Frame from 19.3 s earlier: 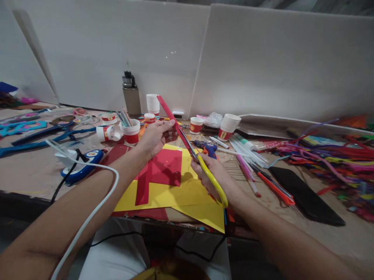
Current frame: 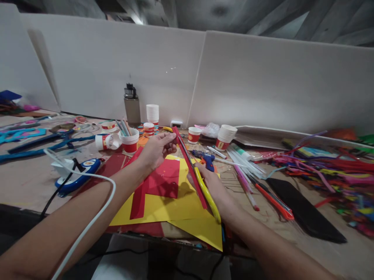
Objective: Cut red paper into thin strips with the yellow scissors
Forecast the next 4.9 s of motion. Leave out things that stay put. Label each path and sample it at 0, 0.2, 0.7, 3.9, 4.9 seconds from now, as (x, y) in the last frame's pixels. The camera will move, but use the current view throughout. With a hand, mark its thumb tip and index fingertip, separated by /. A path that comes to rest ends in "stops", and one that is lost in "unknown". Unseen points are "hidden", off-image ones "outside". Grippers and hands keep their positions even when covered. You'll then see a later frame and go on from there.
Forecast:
long red paper strip: (189, 164) (189, 165) (190, 165) (194, 173) (196, 176)

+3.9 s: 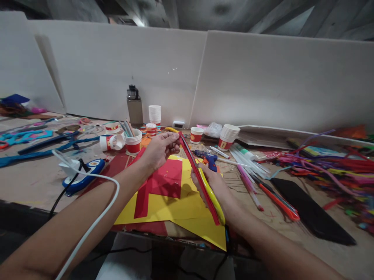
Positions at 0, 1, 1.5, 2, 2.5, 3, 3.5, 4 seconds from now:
yellow-handled scissors: hidden (201, 173) (205, 175) (209, 177) (212, 179) (205, 200) (201, 200) (201, 200)
long red paper strip: (197, 173) (199, 176) (199, 180) (198, 182) (159, 149) (145, 153) (138, 151) (134, 149)
thin red paper sliver: hidden hidden hidden hidden (185, 184) (185, 184) (177, 181) (149, 156)
left hand: (180, 135)/(178, 137) (181, 136)/(180, 140) (183, 137)/(181, 141) (181, 139)/(179, 142) (151, 118)/(149, 121) (148, 118)/(145, 121) (146, 116)/(142, 119) (136, 106)/(133, 110)

